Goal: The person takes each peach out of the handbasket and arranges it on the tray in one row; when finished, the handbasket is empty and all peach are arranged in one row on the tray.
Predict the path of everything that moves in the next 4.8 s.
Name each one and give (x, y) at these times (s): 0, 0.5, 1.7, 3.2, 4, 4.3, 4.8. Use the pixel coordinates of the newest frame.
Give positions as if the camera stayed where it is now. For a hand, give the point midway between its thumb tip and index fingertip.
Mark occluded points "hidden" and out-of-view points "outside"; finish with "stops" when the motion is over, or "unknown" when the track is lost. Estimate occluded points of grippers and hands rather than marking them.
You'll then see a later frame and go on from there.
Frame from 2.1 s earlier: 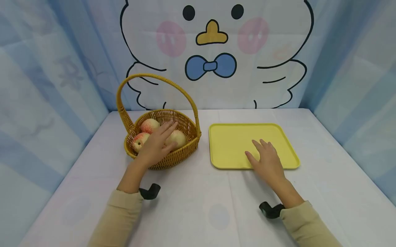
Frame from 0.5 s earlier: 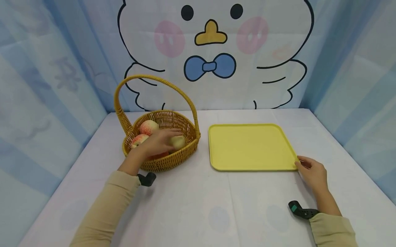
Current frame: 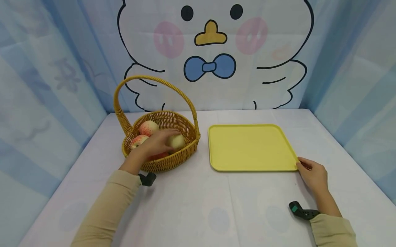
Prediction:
pink and cream peach: (176, 141) (175, 141) (177, 135) (224, 148) (225, 150) (228, 151) (231, 153)
left hand: (179, 141) (178, 139) (180, 132) (228, 146) (229, 150) (231, 151) (235, 153)

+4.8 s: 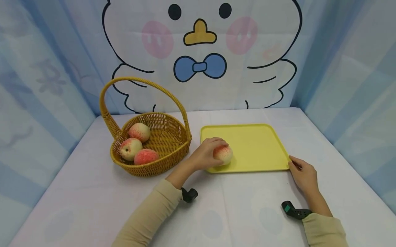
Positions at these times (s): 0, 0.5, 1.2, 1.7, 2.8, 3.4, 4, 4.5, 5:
pink and cream peach: (223, 154) (225, 157) (224, 156) (227, 155) (249, 149) (258, 146) (264, 143) (268, 142) (271, 141)
left hand: (227, 154) (230, 154) (222, 155) (224, 154) (246, 148) (255, 146) (261, 143) (265, 141) (268, 142)

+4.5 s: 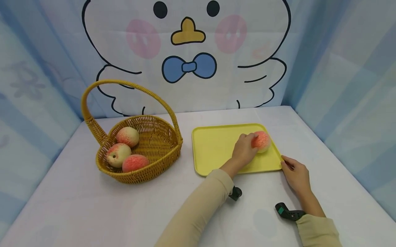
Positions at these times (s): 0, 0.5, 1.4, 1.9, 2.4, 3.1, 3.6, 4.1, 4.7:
left hand: (257, 141) (261, 142) (258, 141) (244, 142) (225, 149) (168, 154) (150, 154) (147, 158) (142, 160)

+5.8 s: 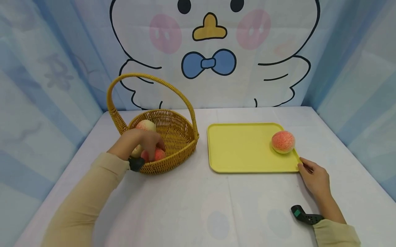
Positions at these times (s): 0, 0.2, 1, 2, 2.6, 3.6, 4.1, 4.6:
reddish pink peach: (153, 155) (154, 155) (164, 145) (208, 147) (222, 153) (227, 157) stops
left hand: (159, 155) (160, 155) (169, 143) (211, 146) (226, 153) (233, 156) (234, 155) (226, 152)

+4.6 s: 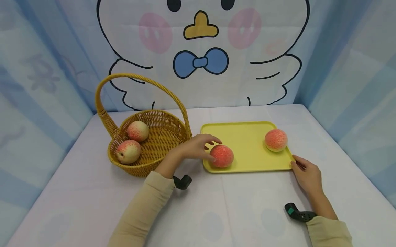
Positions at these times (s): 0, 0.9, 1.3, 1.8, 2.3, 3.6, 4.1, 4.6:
reddish pink peach: (222, 156) (232, 153) (238, 150) (243, 145) (248, 141) (253, 140) stops
left hand: (220, 152) (231, 149) (237, 146) (243, 141) (248, 137) (253, 136) (255, 136) (250, 134)

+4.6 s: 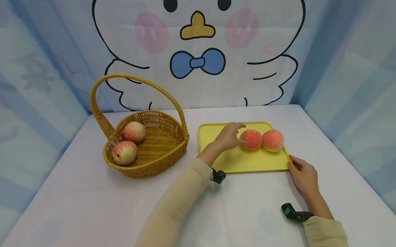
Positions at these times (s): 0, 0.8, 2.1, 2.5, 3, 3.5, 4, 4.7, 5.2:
pink and cream peach with stem: (124, 152) (124, 152) (124, 152) (124, 152) (125, 154) (125, 153) (130, 150) (141, 140) (148, 139)
left hand: (247, 134) (220, 134) (162, 138) (146, 141) (137, 146) (131, 150) (139, 147) (149, 139) (154, 139)

